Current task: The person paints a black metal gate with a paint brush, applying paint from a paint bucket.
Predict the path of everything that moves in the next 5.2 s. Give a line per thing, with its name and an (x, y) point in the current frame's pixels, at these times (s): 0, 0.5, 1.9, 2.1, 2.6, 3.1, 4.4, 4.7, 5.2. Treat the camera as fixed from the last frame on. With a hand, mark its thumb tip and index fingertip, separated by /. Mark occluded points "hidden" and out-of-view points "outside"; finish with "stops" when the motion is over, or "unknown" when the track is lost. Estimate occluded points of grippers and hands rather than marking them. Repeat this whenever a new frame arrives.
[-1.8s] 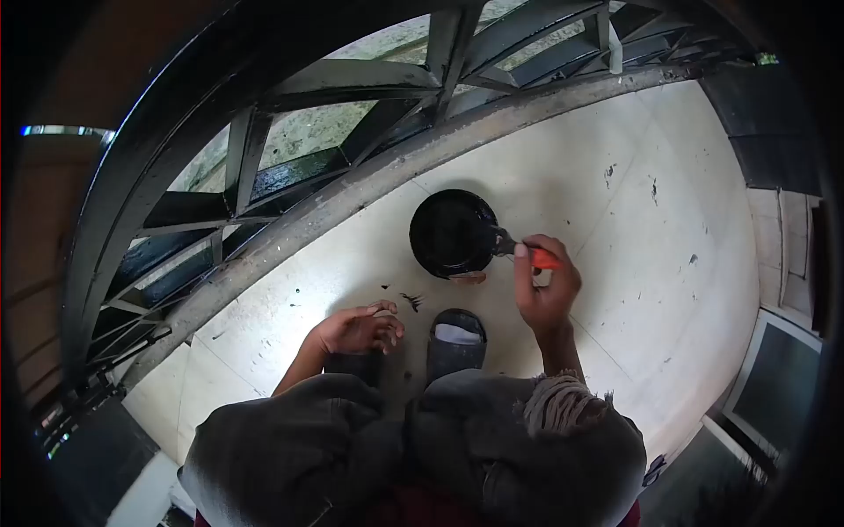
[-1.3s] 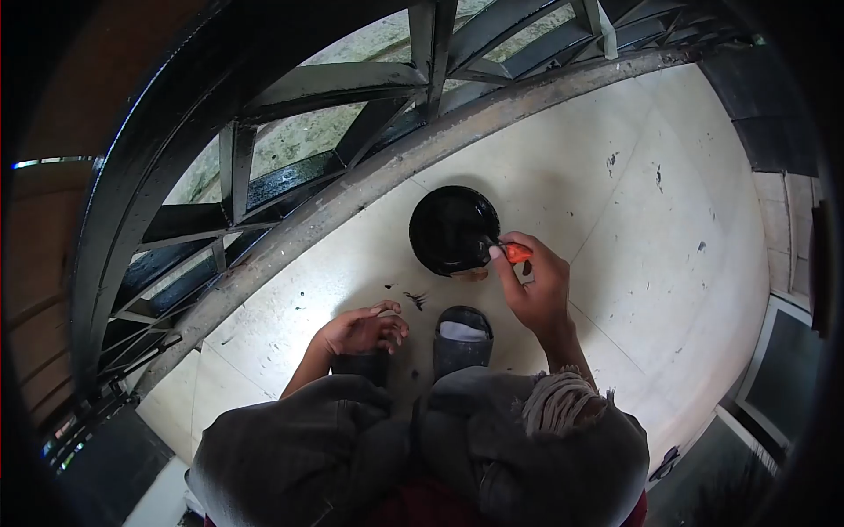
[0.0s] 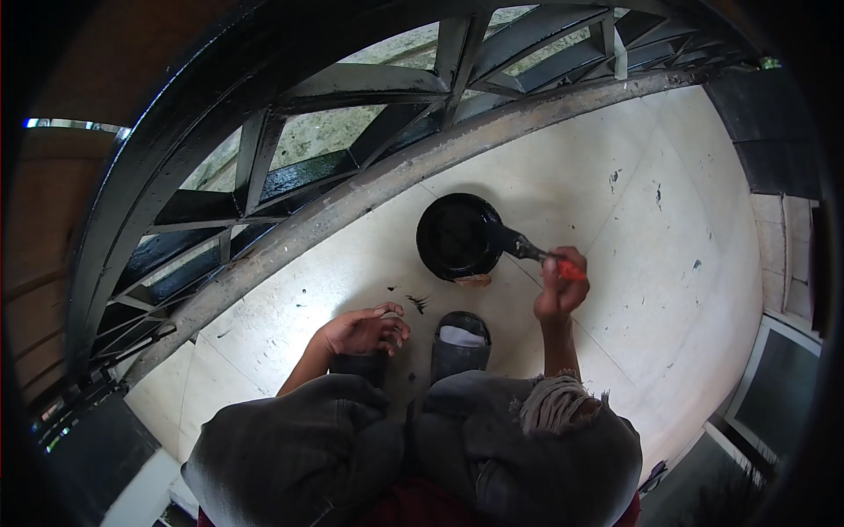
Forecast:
paint brush with orange-tipped handle: (524, 249) (492, 250) (462, 92) (460, 81) (469, 83) (455, 95) (443, 92) (447, 89) (488, 86)
left hand: (380, 308)/(403, 314) (378, 308)/(401, 315) (383, 313)/(405, 318) (382, 312)/(405, 319) (366, 301)/(398, 311) stops
right hand: (547, 258)/(555, 249) (494, 270)/(492, 259) (525, 84)/(511, 91) (510, 67)/(496, 77) (521, 76)/(508, 80) (504, 84)/(491, 95) (487, 86)/(478, 91) (495, 77)/(492, 82) (541, 76)/(509, 96)

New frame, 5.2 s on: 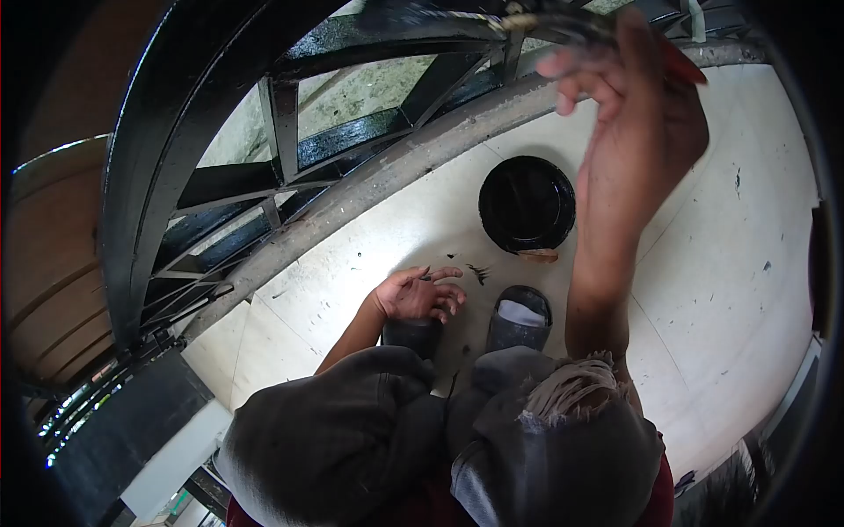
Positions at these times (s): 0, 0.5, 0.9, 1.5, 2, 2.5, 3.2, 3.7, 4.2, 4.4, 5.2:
paint brush with orange-tipped handle: (543, 25) (491, 26) (517, 22) (529, 11) (461, 6) (431, 29) (421, 18) outside outside outside (556, 36)
left hand: (421, 264)/(462, 275) (422, 266)/(463, 276) (424, 266)/(462, 276) (427, 270)/(464, 279) (422, 281)/(455, 290) (422, 284)/(453, 291) (423, 282)/(453, 290) (429, 280)/(459, 287) unknown
right hand: (613, 13)/(573, 39) (564, 17)/(560, 39) (593, 13)/(589, 26) (530, 33)/outside (448, 13)/outside (439, 13)/outside (433, 31)/(440, 3) outside outside outside (581, 36)/(606, 42)

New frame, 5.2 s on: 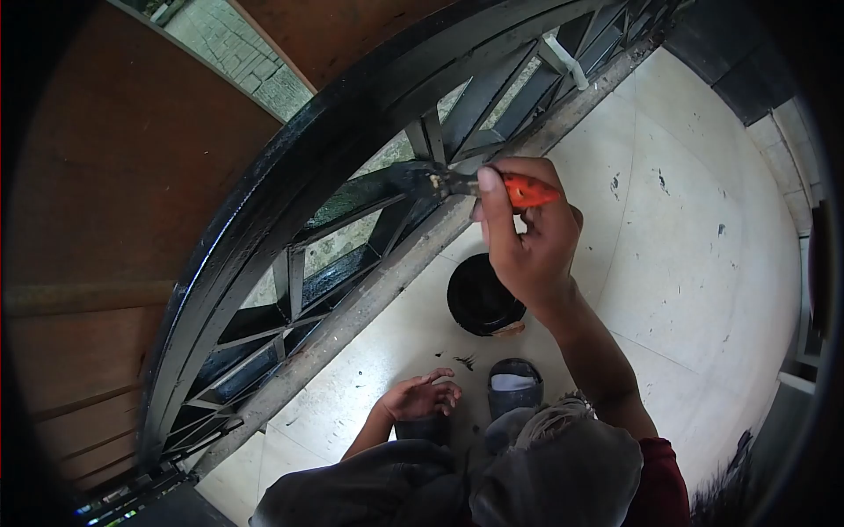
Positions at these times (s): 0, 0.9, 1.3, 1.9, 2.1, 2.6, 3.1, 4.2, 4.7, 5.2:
paint brush with orange-tipped handle: (459, 184) (391, 234) (384, 234) (374, 258) (426, 192) (387, 262) (408, 217) (499, 296) stops
right hand: (474, 178)/(490, 174) (400, 292)/(404, 262) (400, 296)/(405, 253) (389, 321)/(396, 291) (424, 235)/(435, 202) (394, 320)/(398, 290) (417, 270)/(428, 241) (510, 289)/(512, 285) (504, 298)/(504, 289) (506, 300)/(502, 282)

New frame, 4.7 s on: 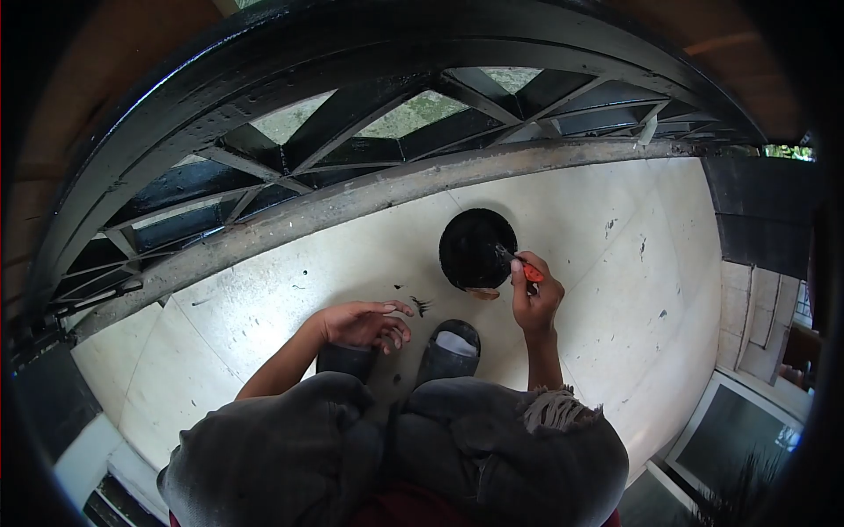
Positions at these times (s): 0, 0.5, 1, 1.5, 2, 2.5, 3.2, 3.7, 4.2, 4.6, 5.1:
paint brush with orange-tipped handle: (508, 258) (506, 261) (507, 260) (508, 264) (524, 264) (525, 267) (555, 243) (548, 155) (517, 128) (514, 128) (509, 136)
right hand: (515, 261)/(519, 253) (514, 264)/(519, 246) (524, 261)/(523, 253) (526, 271)/(526, 264) (575, 276)/(557, 273) (565, 279)/(549, 275) (578, 268)/(599, 251) (561, 187)/(562, 170) (526, 152)/(530, 141) (524, 154)/(521, 132) (527, 167)/(522, 148)

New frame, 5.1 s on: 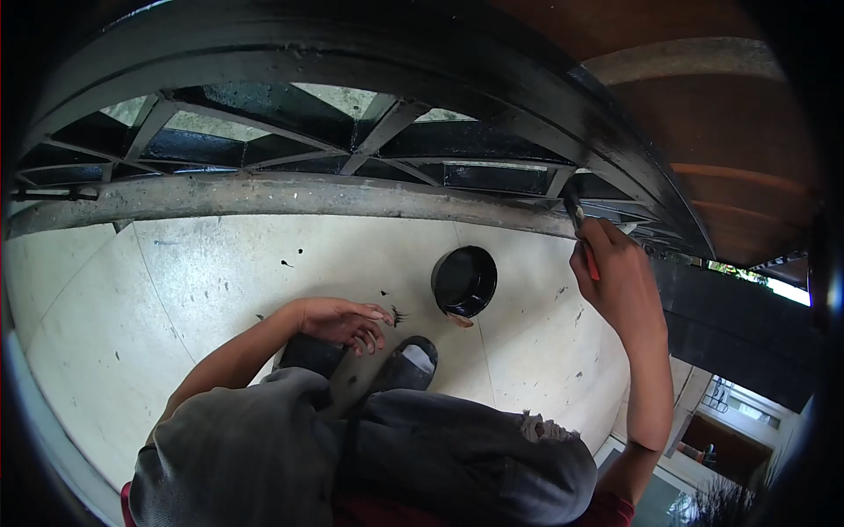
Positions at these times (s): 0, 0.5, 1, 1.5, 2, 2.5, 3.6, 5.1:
paint brush with orange-tipped handle: (579, 221) (576, 225) (589, 238) (588, 223) (588, 227) (598, 216) (587, 254) (599, 232)
right hand: (581, 246)/(587, 234) (572, 243)/(583, 238) (574, 249)/(584, 259) (567, 246)/(576, 251) (570, 245)/(581, 247) (586, 230)/(597, 232) (575, 273)/(581, 278) (583, 254)/(590, 263)

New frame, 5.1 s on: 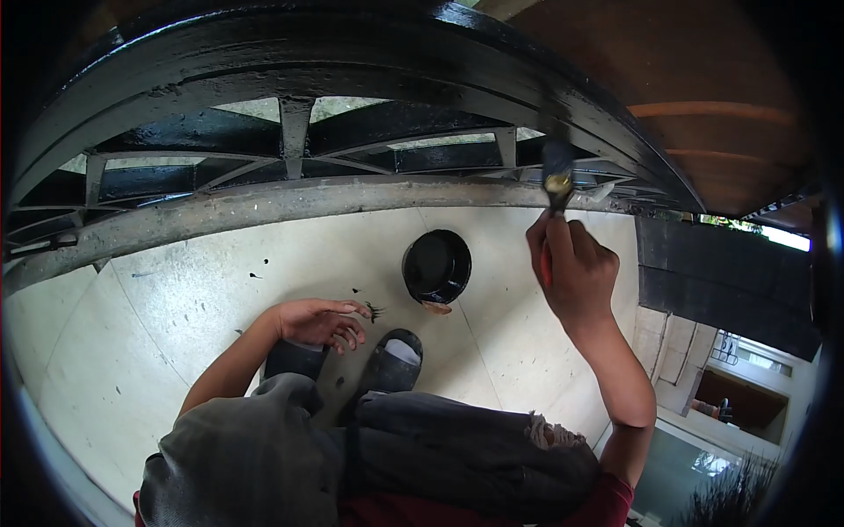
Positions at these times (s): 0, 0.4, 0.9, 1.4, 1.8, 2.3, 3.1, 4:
paint brush with orange-tipped handle: (558, 196) (533, 191) (531, 186) (535, 181) (547, 191) (565, 321) (497, 274) (481, 286)
left hand: (352, 307)/(369, 319) (352, 306)/(370, 318) (351, 306)/(369, 317) (353, 306)/(372, 318) (352, 306)/(370, 318) (353, 304)/(372, 316) (345, 292)/(360, 299) (347, 298)/(365, 305)
right hand: (543, 222)/(552, 232) (522, 214)/(531, 211) (523, 211)/(531, 213) (534, 208)/(538, 204) (553, 210)/(558, 197) (571, 335)/(583, 327) (495, 284)/(503, 278) (482, 295)/(490, 288)

